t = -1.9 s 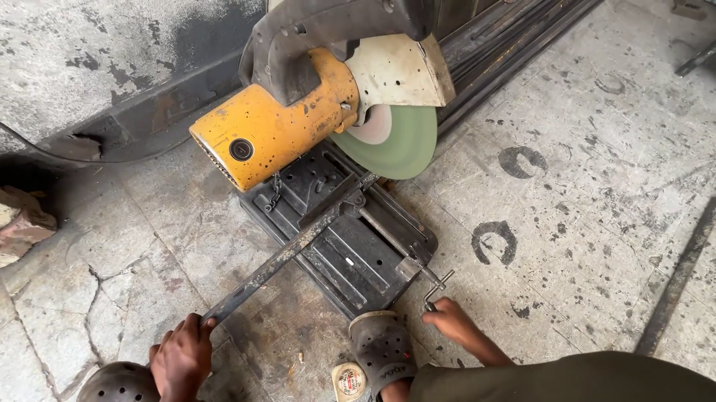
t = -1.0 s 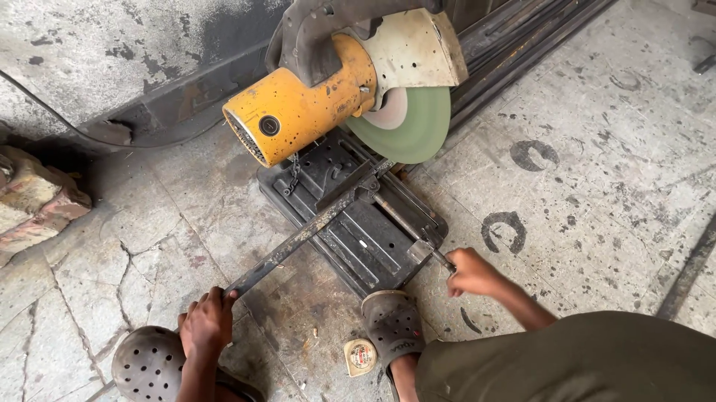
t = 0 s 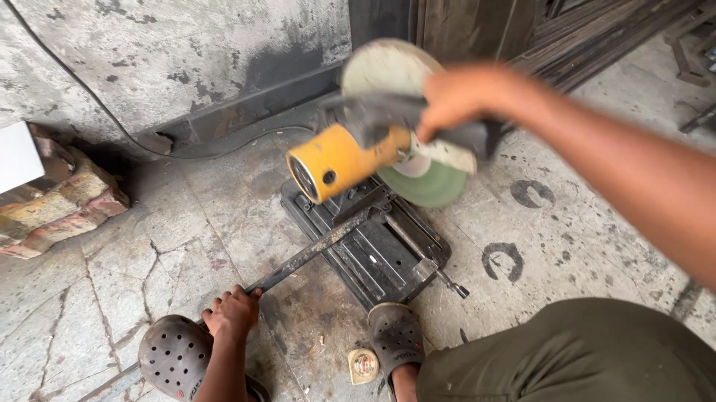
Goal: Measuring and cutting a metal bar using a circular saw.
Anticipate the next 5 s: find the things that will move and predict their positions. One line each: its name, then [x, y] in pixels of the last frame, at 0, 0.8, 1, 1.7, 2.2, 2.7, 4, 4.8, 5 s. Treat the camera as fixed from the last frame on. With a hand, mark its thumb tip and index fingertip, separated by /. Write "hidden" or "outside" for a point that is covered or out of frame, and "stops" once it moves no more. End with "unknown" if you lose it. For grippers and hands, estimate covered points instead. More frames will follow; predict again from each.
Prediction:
yellow chop saw: [383, 143] [376, 172] [378, 171] [379, 174] stops
left hand: [259, 287]/[240, 293] [268, 279]/[260, 290] [269, 277]/[262, 294] [269, 277]/[262, 290] stops
right hand: [424, 136]/[437, 128] [442, 203]/[433, 186] [446, 203]/[434, 184] [448, 206]/[432, 185] [448, 208]/[433, 189] stops

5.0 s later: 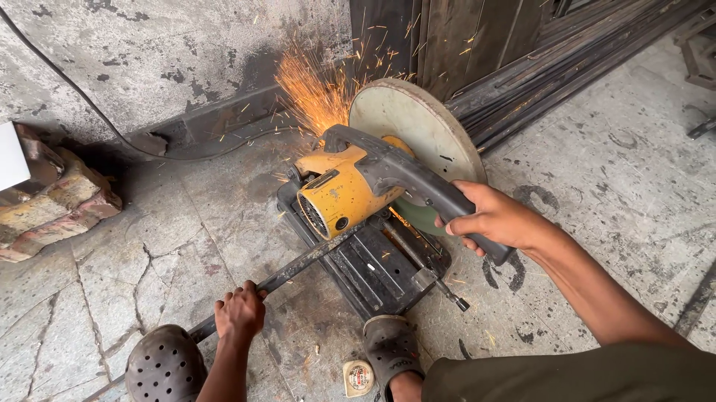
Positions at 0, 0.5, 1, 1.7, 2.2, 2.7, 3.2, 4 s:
yellow chop saw: [378, 185] [379, 186] [377, 186] [377, 188] [382, 192] [381, 186] [380, 124] [380, 124]
left hand: [262, 290]/[251, 299] [262, 289]/[250, 298] [261, 290]/[250, 296] [258, 290]/[249, 295] [255, 292]/[250, 292] [247, 303]/[250, 289] [241, 299]/[253, 289] [236, 300]/[251, 288]
right hand: [451, 230]/[434, 202] [452, 232]/[433, 202] [450, 233]/[431, 204] [451, 237]/[435, 209] [454, 247]/[438, 216] [489, 225]/[465, 216] [436, 288]/[438, 296] [438, 298]/[452, 280]

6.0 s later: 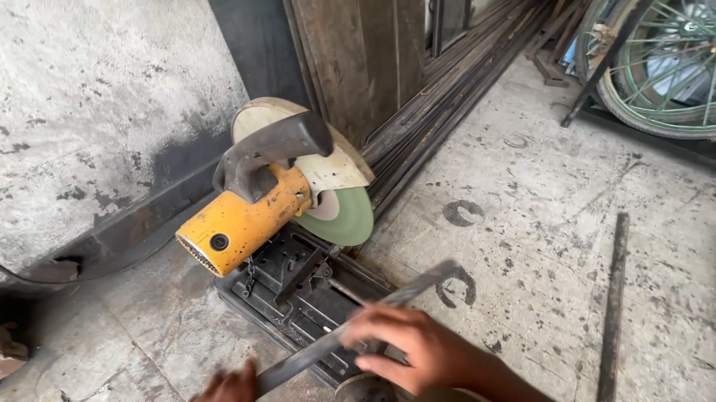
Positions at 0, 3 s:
dark square metal bar: [330, 341] outside
left hand: [263, 373]/[258, 365] [269, 263]/[249, 222]
right hand: [365, 368]/[352, 350] [510, 303]/[514, 292]

